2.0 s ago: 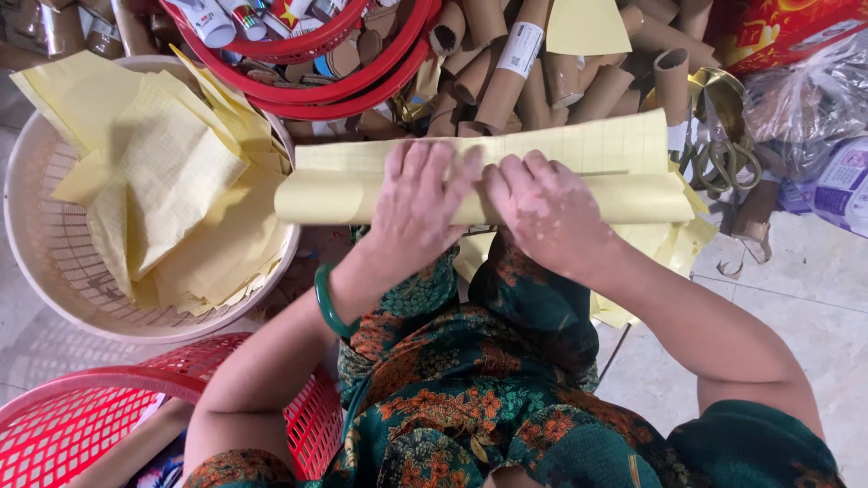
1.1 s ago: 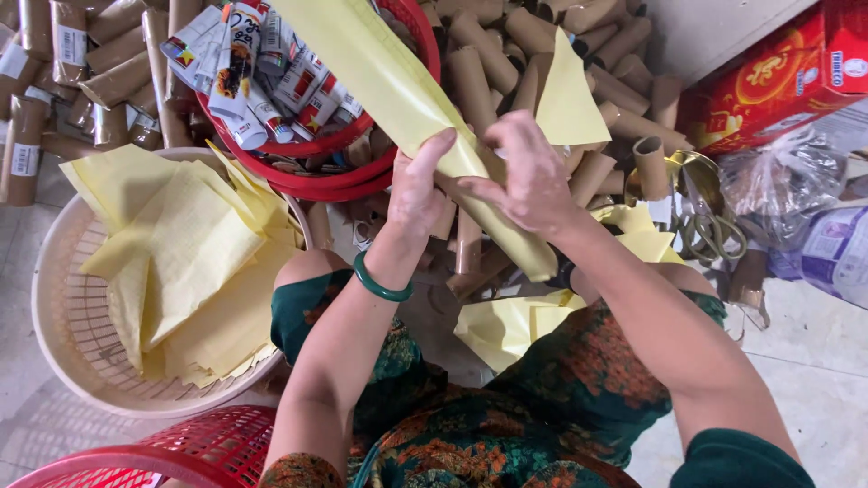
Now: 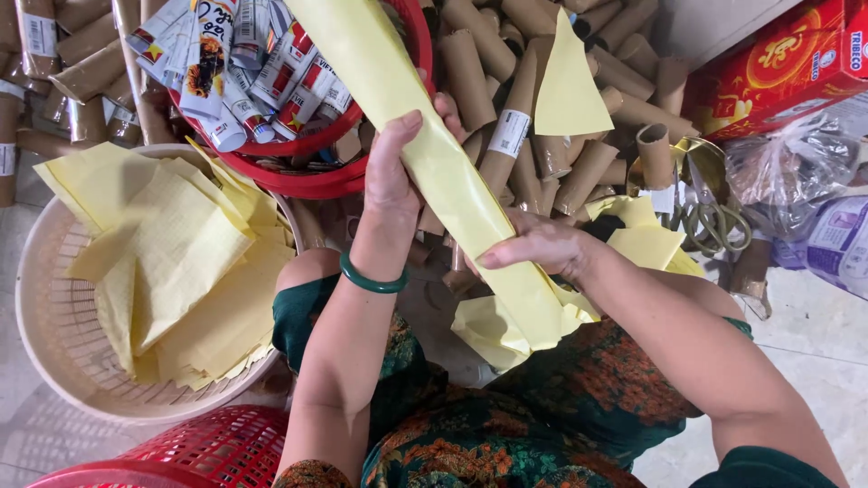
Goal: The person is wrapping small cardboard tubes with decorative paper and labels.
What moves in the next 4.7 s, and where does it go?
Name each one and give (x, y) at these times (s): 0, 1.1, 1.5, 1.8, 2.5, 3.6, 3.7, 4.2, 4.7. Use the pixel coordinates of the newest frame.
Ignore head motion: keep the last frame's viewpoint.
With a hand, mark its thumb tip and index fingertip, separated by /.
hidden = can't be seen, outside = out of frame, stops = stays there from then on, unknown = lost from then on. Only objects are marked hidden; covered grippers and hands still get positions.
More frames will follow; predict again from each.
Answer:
rolled yellow paper sheet: (427, 149) (450, 126) (340, 52) (383, 69) (384, 61) (350, 41) (366, 47) (392, 62) (357, 95)
long cardboard tube with white label: (510, 129) (510, 129) (510, 129) (510, 129) (510, 129) (510, 129) (510, 129) (510, 129) (511, 105)
left hand: (412, 118)/(422, 77) (480, 124)/(466, 94) (324, 5)/(332, 5) (343, 21)/(354, 27) (374, 25)/(376, 30) (360, 20)/(373, 25) (374, 21)/(387, 26) (415, 31)/(393, 15) (364, 51)/(353, 47)
right hand: (484, 259)/(459, 237) (470, 220)/(464, 181) (554, 158)/(545, 148) (505, 162)/(527, 151) (515, 149)/(534, 84) (493, 146)/(489, 119) (499, 139)/(497, 126) (456, 189)/(455, 160) (444, 178)/(430, 125)

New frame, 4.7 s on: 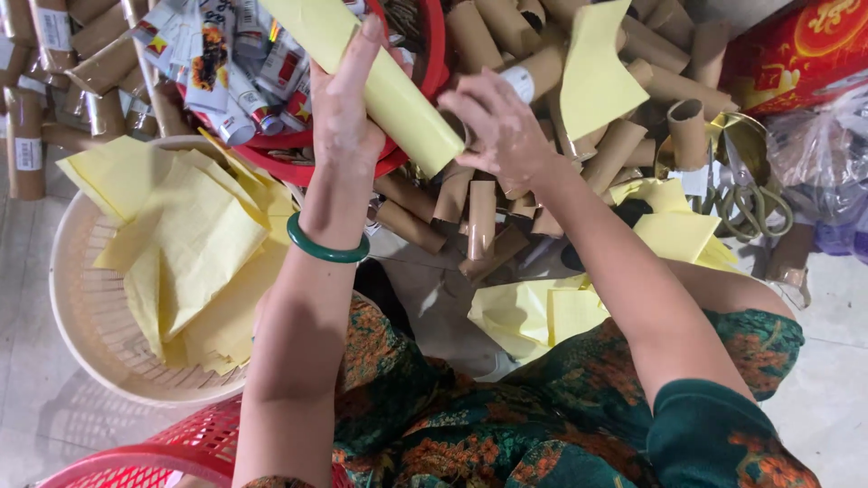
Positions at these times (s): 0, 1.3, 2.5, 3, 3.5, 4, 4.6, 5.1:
rolled yellow paper sheet: (366, 75) (427, 54) (450, 61) (426, 113) (441, 196) (453, 234) (470, 239) (465, 240)
long cardboard tube with white label: (522, 81) (500, 228) (510, 216) (450, 232) (464, 269) (463, 268) (463, 271) (461, 275)
left hand: (373, 27)/(361, 22) (472, 52)/(402, 3) (490, 104)/(450, 46) (469, 117)/(438, 85) (471, 221)/(446, 195) (475, 230)/(451, 209) (486, 257)/(463, 220) (473, 252)/(453, 219)
right hand: (459, 161)/(445, 106) (464, 170)/(471, 103) (467, 177)/(468, 96) (426, 198)/(435, 129) (449, 243)/(449, 202) (456, 245)/(456, 209) (486, 265)/(468, 203) (483, 225)/(472, 204)

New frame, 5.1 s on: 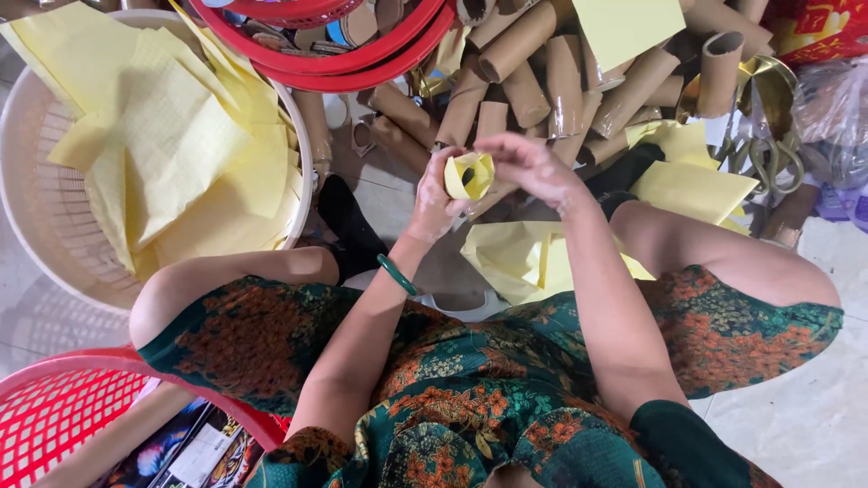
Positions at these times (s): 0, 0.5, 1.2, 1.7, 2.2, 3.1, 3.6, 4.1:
long cardboard tube with white label: (468, 203) (471, 201) (469, 198) (472, 199) (467, 189) (459, 186) (465, 197) (465, 199)
left hand: (476, 190)/(459, 149) (463, 185)/(467, 153) (456, 176)/(460, 152) (448, 177)/(461, 157) (454, 177)/(464, 157) (447, 171)/(454, 155) (463, 177)/(452, 151) (470, 185)/(460, 161)
right hand: (491, 159)/(480, 135) (460, 179)/(468, 154) (471, 179)/(455, 153) (464, 178)/(455, 162) (475, 178)/(474, 158) (464, 172)/(463, 153) (468, 163)/(465, 149) (471, 151)/(466, 150)

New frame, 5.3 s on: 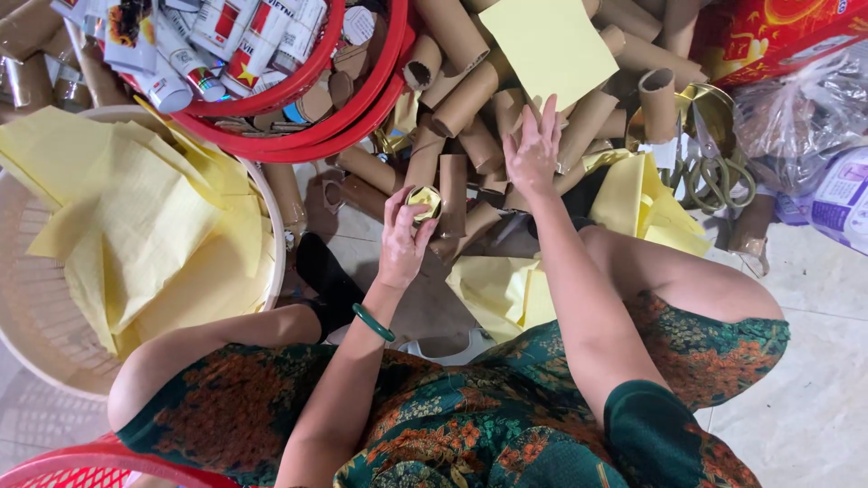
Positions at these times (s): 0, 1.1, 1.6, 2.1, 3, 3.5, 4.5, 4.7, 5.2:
rolled yellow paper sheet: (423, 203) (442, 189) (447, 191) (435, 191) (387, 186) (384, 190) (414, 218) (412, 216) (407, 212)
long cardboard tube with white label: (433, 228) (440, 220) (443, 229) (437, 223) (413, 205) (414, 211) (424, 228) (422, 226) (418, 224)
small square yellow sheet: (548, 47) (501, 146) (485, 159) (472, 149) (447, 72) (385, 110) (485, 73) (475, 82) (489, 85)
left hand: (433, 220)/(425, 207) (453, 207)/(446, 197) (459, 210)/(451, 198) (441, 208)/(429, 196) (398, 211)/(374, 197) (396, 217)/(369, 201) (425, 241)/(390, 204) (424, 237)/(390, 201) (421, 233)/(382, 194)
right hand: (506, 136)/(528, 106) (458, 212)/(468, 191) (459, 228)/(466, 207) (454, 212)/(455, 185) (464, 151)/(474, 107) (431, 188)/(425, 169) (497, 150)/(496, 149) (486, 157)/(486, 154) (498, 159)/(506, 151)

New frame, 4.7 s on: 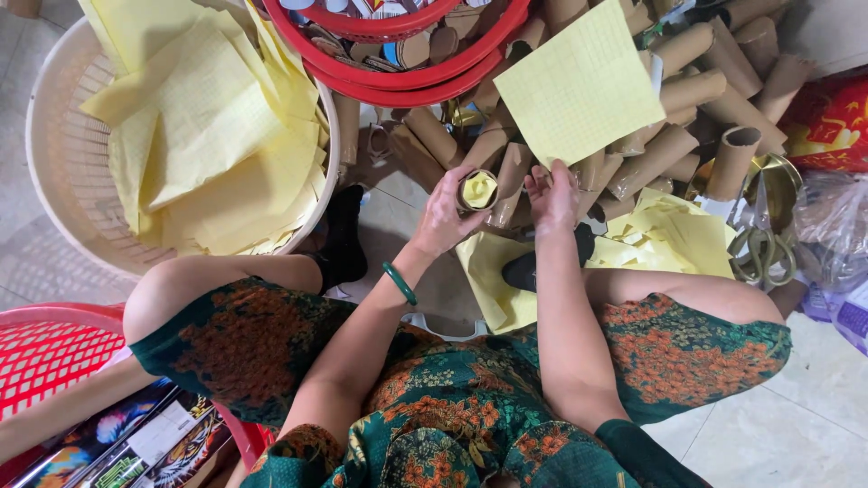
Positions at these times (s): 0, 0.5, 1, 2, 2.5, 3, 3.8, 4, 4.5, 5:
small square yellow sheet: (580, 85) (589, 94) (575, 110) (534, 211) stops
small red basket of rolled labels: (377, 11) (377, 11) (377, 11) (377, 11) (377, 11) (377, 11) outside outside outside outside
large creased yellow sheet: (203, 108) (203, 108) (203, 108) (169, 99) (149, 91) (206, 108) stops
left hand: (487, 213)/(471, 167) (485, 209)/(468, 157) (486, 203)/(455, 142) (236, 124)/(224, 113) (214, 118)/(198, 107) (301, 52)/(293, 46) (350, 1)/outside outside (384, 4)/outside (419, 56)/(416, 57)
right hand: (559, 162)/(557, 159) (566, 168)/(574, 164) (557, 159)/(552, 156) (332, 111)/(324, 103) (293, 113)/(288, 105) (362, 71)/(370, 60) (401, 25)/(406, 1) outside (422, 32)/outside (473, 66)/(466, 48)

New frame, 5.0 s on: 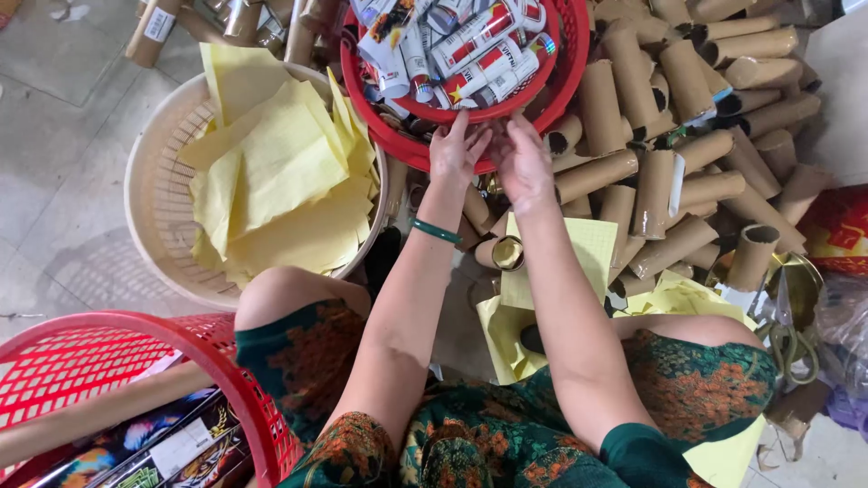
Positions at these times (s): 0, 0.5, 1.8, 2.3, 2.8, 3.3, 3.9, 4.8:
rolled yellow paper sheet: (507, 252) (507, 252) (489, 196) (471, 197) (470, 190) (466, 188) (466, 187) hidden
long cardboard tube with white label: (492, 253) (492, 253) (479, 224) (472, 230) (469, 230) (468, 232) (470, 233) (429, 241)
small red basket of rolled labels: (458, 43) (463, 79) stops
left hand: (464, 112)/(459, 113) (485, 139)/(485, 129) (493, 212)/(496, 178) (474, 212)/(474, 181) (472, 204)/(473, 173) (469, 198)/(468, 173) (471, 199)/(467, 173) (447, 180)/(449, 157)
right hand: (512, 124)/(506, 108) (542, 134)/(535, 119) (545, 158)/(539, 148) (545, 169)/(541, 159) (554, 186)/(550, 175) (570, 194)/(568, 184) (614, 188)/(611, 180) (567, 169)/(560, 160)

